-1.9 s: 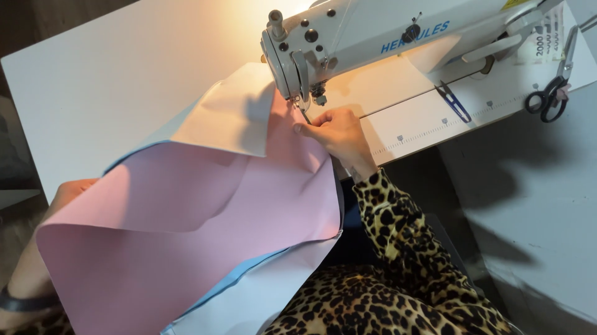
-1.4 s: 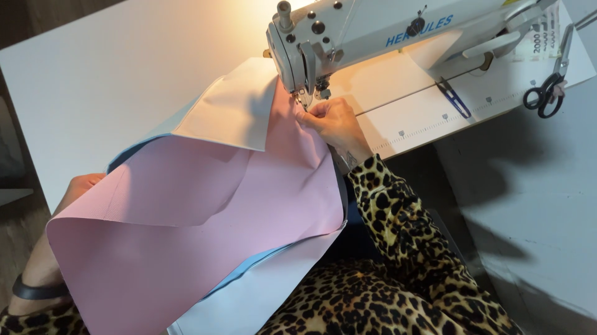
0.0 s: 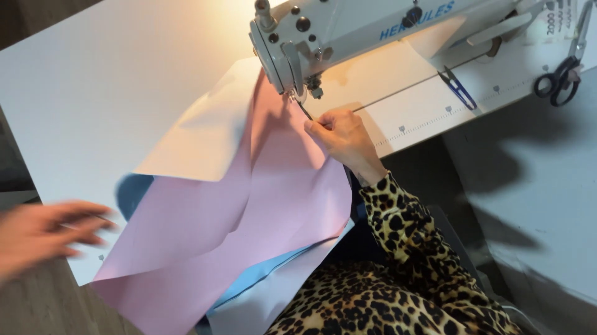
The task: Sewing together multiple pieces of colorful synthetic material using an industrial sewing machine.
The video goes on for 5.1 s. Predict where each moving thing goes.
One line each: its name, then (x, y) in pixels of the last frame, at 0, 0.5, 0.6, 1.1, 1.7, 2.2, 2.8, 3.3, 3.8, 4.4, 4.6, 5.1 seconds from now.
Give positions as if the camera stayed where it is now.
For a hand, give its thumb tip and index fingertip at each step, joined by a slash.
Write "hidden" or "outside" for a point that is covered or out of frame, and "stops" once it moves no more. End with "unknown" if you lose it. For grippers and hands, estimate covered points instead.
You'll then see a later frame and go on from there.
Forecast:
pink, blue and white synthetic fabric piece: (238, 205) (253, 199) (255, 193) (277, 188) (270, 190) (263, 181) (259, 192) (262, 195) (266, 187) (270, 183) (266, 184) (221, 175)
left hand: (80, 216)/(98, 205) (263, 67)/(256, 45) (272, 65)/(266, 49) (269, 55)/(262, 53) (270, 52)/(261, 46) (273, 59)/(261, 49) (272, 58)/(263, 56) (268, 74)/(258, 53) (282, 70)/(262, 58) (275, 67)/(258, 49) (273, 64)/(258, 48) (312, 200)/(289, 152)
right hand: (307, 122)/(315, 129) (301, 122)/(313, 132) (299, 123)/(312, 132) (307, 120)/(312, 131) (309, 153)/(320, 155) (315, 146)/(317, 165) (285, 128)/(309, 133) (293, 117)/(307, 137) (314, 172)/(334, 168) (319, 174)/(324, 156) (315, 175)/(314, 151) (316, 175)/(319, 156)

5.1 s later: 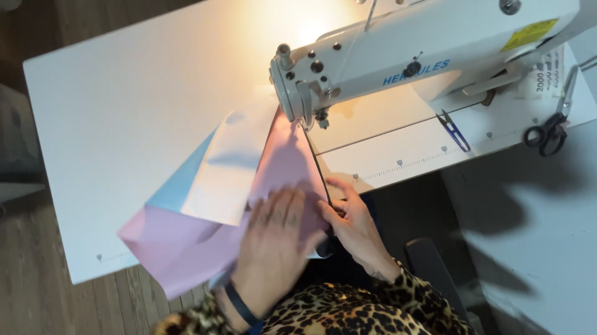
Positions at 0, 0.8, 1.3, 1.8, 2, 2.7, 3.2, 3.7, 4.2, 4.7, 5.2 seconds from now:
pink, blue and white synthetic fabric piece: (233, 200) (245, 205) (224, 183) (201, 176) (200, 183) (198, 187) (202, 191) (203, 192) (208, 194) (215, 192) (208, 194)
left hand: (316, 228)/(297, 183) (310, 218)/(298, 212) (316, 235)/(313, 232) (322, 239)/(312, 238) (325, 239)/(317, 236) (321, 239)/(314, 240) (288, 233)/(292, 217) (308, 187)/(288, 160) (298, 177)/(286, 163) (304, 180)/(297, 164) (308, 184)/(302, 160)
right hand: (321, 204)/(325, 185) (356, 210)/(316, 199) (325, 190)/(298, 192) (311, 191)/(318, 186) (300, 193)/(306, 187) (289, 182)/(306, 178) (295, 185)/(310, 181) (321, 187)/(315, 177) (328, 187)/(313, 178) (333, 190)/(318, 185) (329, 189)/(317, 179)

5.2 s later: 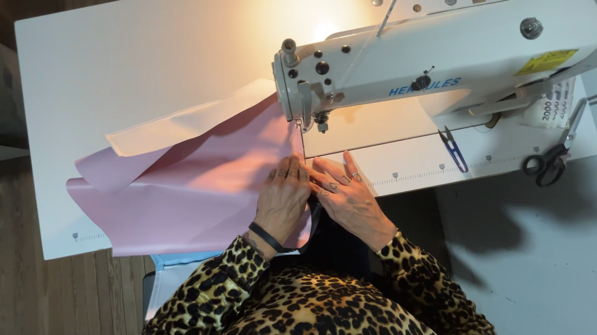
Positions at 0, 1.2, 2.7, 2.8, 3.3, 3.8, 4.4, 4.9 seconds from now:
left hand: (300, 187)/(296, 162) (307, 188)/(301, 165) (292, 197)/(291, 171) (298, 200)/(296, 174) (301, 190)/(297, 159) (302, 191)/(296, 155) (285, 217)/(293, 189) (293, 204)/(301, 185)
right hand: (320, 195)/(309, 183) (323, 195)/(309, 181) (309, 200)/(295, 187) (314, 197)/(302, 185) (317, 191)/(304, 177) (318, 203)/(322, 194) (315, 201)/(320, 198) (319, 203)/(320, 201)

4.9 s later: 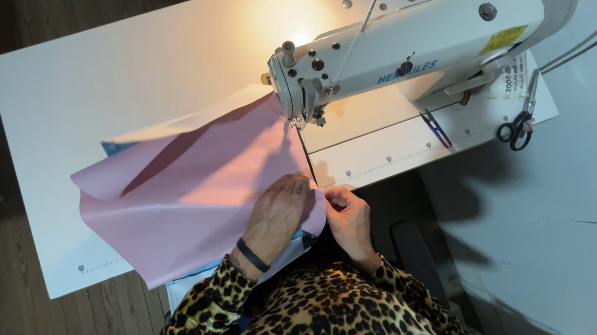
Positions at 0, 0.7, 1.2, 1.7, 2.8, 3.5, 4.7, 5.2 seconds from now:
pink, blue and white synthetic fabric piece: (205, 191) (200, 200) (200, 204) (200, 207) (200, 202) (204, 205) (203, 202) (200, 191)
left hand: (298, 201)/(303, 183) (308, 200)/(307, 190) (313, 203)/(308, 197) (310, 206)/(308, 196) (313, 202)/(308, 192) (309, 203)/(308, 190) (306, 200)/(306, 188) (309, 195)/(305, 184)
right hand: (322, 198)/(322, 197) (313, 204)/(315, 199) (313, 205)/(315, 200) (313, 205)/(313, 198) (313, 203)/(314, 198) (312, 201)/(315, 197) (312, 198)/(314, 196) (310, 188)/(310, 186)

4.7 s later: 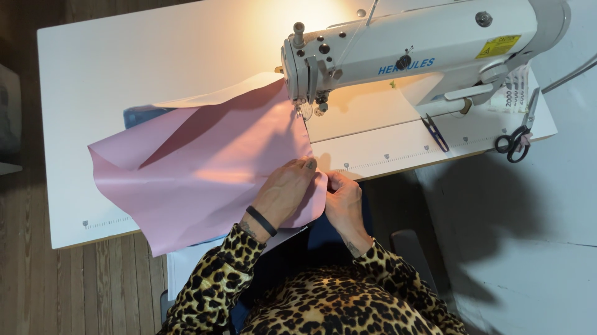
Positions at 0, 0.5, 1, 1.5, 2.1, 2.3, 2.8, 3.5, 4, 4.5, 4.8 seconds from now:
pink, blue and white synthetic fabric piece: (210, 167) (209, 157) (208, 146) (218, 144) (212, 147) (203, 149) (205, 127) (196, 143) (198, 143) (204, 162) (200, 163)
left hand: (307, 179)/(310, 168) (311, 173)/(308, 163) (304, 166)/(310, 146) (313, 208)/(315, 165) (288, 197)/(299, 182) (291, 195)/(291, 190) (279, 187)/(283, 173) (308, 211)/(316, 198) (306, 211)/(309, 202) (303, 216)/(309, 204) (287, 216)/(300, 196)
right hand: (313, 180)/(316, 180) (313, 170)/(314, 170) (313, 162)/(312, 160) (320, 170)/(314, 173) (326, 181)/(327, 170) (325, 204)/(319, 186) (308, 212)/(303, 202) (312, 215)/(315, 208) (313, 212)/(318, 203) (322, 148)/(321, 153) (299, 148)/(307, 152)

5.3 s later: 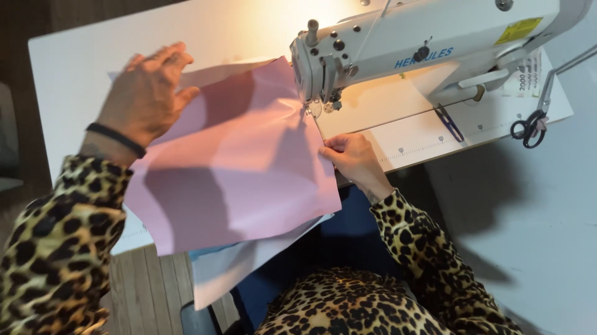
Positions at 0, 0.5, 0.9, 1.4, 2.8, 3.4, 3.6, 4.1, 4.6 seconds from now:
pink, blue and white synthetic fabric piece: (233, 167) (248, 177) (235, 176) (234, 154) (292, 122) (323, 122) (306, 111) (310, 127) (306, 127)
left hand: (201, 93)/(190, 63) (272, 100)/(250, 67) (291, 101)/(273, 75) (246, 56)/(222, 36) (226, 122)/(237, 112) (334, 155)/(376, 7) (369, 206)/(384, 90) (366, 239)/(326, 187) (328, 166)/(325, 147)
right hand: (321, 149)/(321, 149) (323, 151)/(325, 151) (321, 150)/(322, 152) (318, 149)/(316, 141) (311, 164)/(308, 148) (291, 155)/(291, 139) (303, 147)/(304, 134) (311, 144)/(310, 136) (298, 167)/(297, 158)

